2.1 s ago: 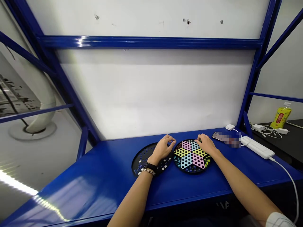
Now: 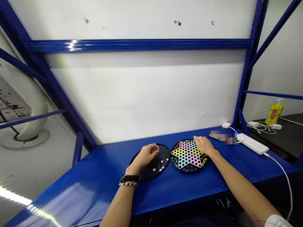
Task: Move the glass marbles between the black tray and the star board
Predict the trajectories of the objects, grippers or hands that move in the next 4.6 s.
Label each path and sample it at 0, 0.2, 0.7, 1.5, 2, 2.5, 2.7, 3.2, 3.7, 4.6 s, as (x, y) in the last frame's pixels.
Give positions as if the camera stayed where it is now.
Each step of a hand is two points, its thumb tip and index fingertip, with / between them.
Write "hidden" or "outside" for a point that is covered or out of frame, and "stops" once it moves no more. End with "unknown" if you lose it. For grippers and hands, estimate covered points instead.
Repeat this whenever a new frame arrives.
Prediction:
round black tray with printed game-board back: (150, 162) (150, 162) (150, 162) (150, 162) (151, 160) (151, 150) (155, 146) (188, 158) (189, 154) (189, 155)
left hand: (159, 150)/(158, 152) (159, 150)/(159, 152) (177, 147)/(177, 147) (180, 150)/(181, 151) (153, 172)/(150, 173) (158, 158)/(154, 161) (149, 145)/(146, 148) (172, 141)/(171, 143) (177, 148)/(176, 144) (175, 148)/(173, 149)
right hand: (195, 136)/(195, 145) (196, 135)/(192, 140) (200, 130)/(196, 136) (199, 137)/(198, 140) (200, 144)/(200, 143) (199, 143)/(200, 142) (198, 135)/(200, 138) (195, 140)/(194, 142) (197, 141)/(197, 142) (196, 142)/(196, 142)

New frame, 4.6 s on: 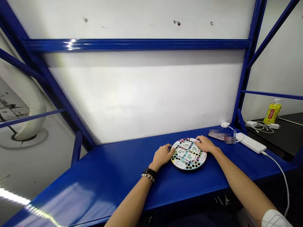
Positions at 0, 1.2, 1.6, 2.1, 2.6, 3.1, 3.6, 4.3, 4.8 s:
round black tray with printed game-board back: (188, 154) hidden (142, 151) (144, 156) stops
right hand: (195, 142)/(196, 142) (200, 129)/(199, 134) (197, 133)/(200, 138) (196, 136)/(198, 139) (196, 137)/(197, 139) (195, 138)/(197, 140) (195, 138)/(197, 141) stops

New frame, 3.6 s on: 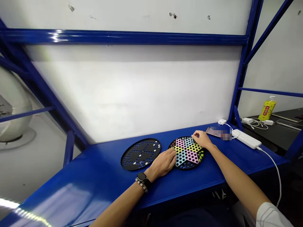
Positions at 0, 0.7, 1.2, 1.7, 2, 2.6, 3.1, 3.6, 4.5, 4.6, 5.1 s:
left hand: (177, 156)/(178, 160) (178, 158)/(175, 162) (178, 158)/(174, 164) (161, 144)/(160, 153) (153, 146)/(151, 152) (157, 148)/(157, 148) (170, 157)/(168, 157) (167, 151)/(164, 155) (173, 145)/(172, 145) stops

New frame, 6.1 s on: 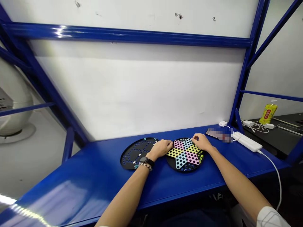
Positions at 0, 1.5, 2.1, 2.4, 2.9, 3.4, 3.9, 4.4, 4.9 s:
left hand: (172, 142)/(170, 148) (174, 146)/(172, 150) (162, 139)/(160, 147) (159, 140)/(156, 145) (161, 139)/(159, 146) stops
right hand: (192, 139)/(194, 142) (192, 139)/(194, 142) (193, 138)/(194, 141) (195, 138)/(192, 140) (191, 141)/(192, 141) (191, 139)/(193, 143) (191, 140)/(196, 146) (191, 142)/(197, 148) (194, 134)/(201, 138)

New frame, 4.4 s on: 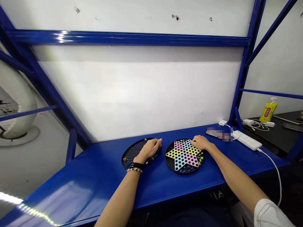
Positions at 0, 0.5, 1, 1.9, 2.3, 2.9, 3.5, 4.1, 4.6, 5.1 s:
handful of green glass marbles: hidden hidden (205, 134) hidden hidden hidden hidden (151, 154) stops
left hand: (162, 139)/(160, 148) (162, 139)/(160, 148) (162, 139)/(160, 148) (162, 139)/(160, 148) (162, 139)/(160, 148) (160, 138)/(159, 147) (150, 133)/(153, 139) stops
right hand: (191, 141)/(197, 147) (194, 133)/(200, 138) (202, 129)/(206, 132) (196, 131)/(197, 136) (194, 144)/(193, 142) (194, 145)/(195, 146) (154, 149)/(155, 149) (155, 148)/(154, 147) (201, 144)/(200, 144) (191, 141)/(191, 141)

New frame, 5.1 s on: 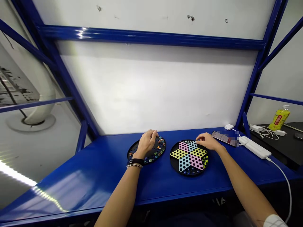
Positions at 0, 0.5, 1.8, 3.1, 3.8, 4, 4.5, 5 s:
right hand: (196, 142)/(195, 143) (163, 148)/(160, 147) (180, 142)/(181, 143) (184, 140)/(188, 146) (186, 139)/(193, 145) (188, 136)/(195, 142) (201, 127)/(201, 133) (191, 140)/(196, 145)

